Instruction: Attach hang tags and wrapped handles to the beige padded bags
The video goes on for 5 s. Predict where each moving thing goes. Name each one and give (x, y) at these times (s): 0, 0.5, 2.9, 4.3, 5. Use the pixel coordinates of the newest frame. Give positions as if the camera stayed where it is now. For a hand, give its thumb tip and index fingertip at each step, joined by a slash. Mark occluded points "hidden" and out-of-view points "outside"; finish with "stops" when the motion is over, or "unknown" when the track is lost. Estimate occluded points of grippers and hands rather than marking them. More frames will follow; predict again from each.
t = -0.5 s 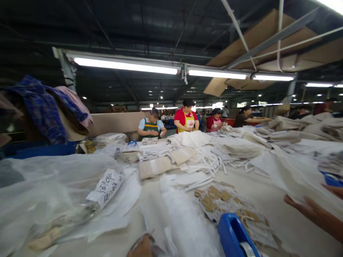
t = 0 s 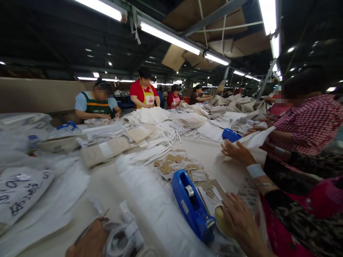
right hand: (226, 214)/(221, 205) (171, 227)/(177, 237) (127, 203)/(117, 204) (113, 202)/(115, 207) (89, 239)/(89, 245)

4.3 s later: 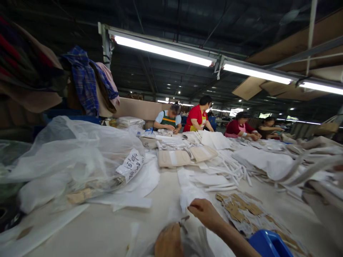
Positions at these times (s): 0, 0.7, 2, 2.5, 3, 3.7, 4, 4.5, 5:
left hand: (171, 234)/(178, 233) (159, 217)/(160, 210) (154, 214)/(155, 210) (174, 220)/(174, 219) outside outside unknown
right hand: (188, 213)/(189, 220) (172, 237)/(171, 244) unknown

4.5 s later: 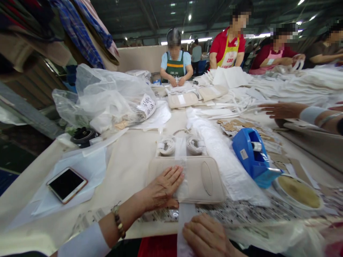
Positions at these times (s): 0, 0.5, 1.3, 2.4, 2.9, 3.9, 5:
translucent white paper strip: (186, 213) (183, 220) (183, 215) (186, 166) stops
left hand: (177, 206)/(184, 176) (180, 207)/(185, 177) (186, 198)/(187, 177) (182, 180)/(188, 171) stops
right hand: (190, 235)/(184, 236) (184, 239)/(180, 243) (187, 238)/(184, 243) (191, 156)/(187, 152) (279, 155)/(277, 164) (274, 198)/(283, 211) (184, 148)/(181, 142)

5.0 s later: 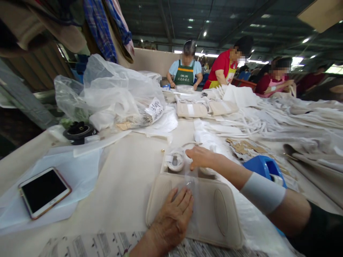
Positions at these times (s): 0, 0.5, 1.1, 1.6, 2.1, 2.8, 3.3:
piece of clear tape: hidden hidden hidden (322, 228) (325, 228) (310, 227) hidden
left hand: (189, 211)/(195, 200) (189, 217)/(194, 200) (195, 222)/(196, 203) (192, 218)/(194, 200) (196, 223)/(196, 203) stops
right hand: (191, 167)/(189, 159) (206, 250)/(186, 230) (312, 206)/(302, 211) (337, 236)/(330, 242) (339, 242)/outside (310, 246)/(313, 253) (269, 244)/(268, 256)

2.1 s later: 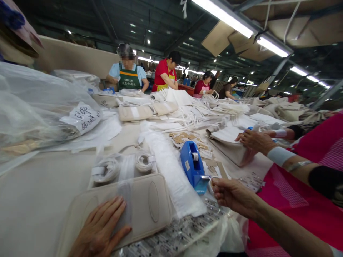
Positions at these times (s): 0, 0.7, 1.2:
right hand: (211, 182)/(216, 187) (204, 193)/(209, 196) (177, 207)/(175, 218)

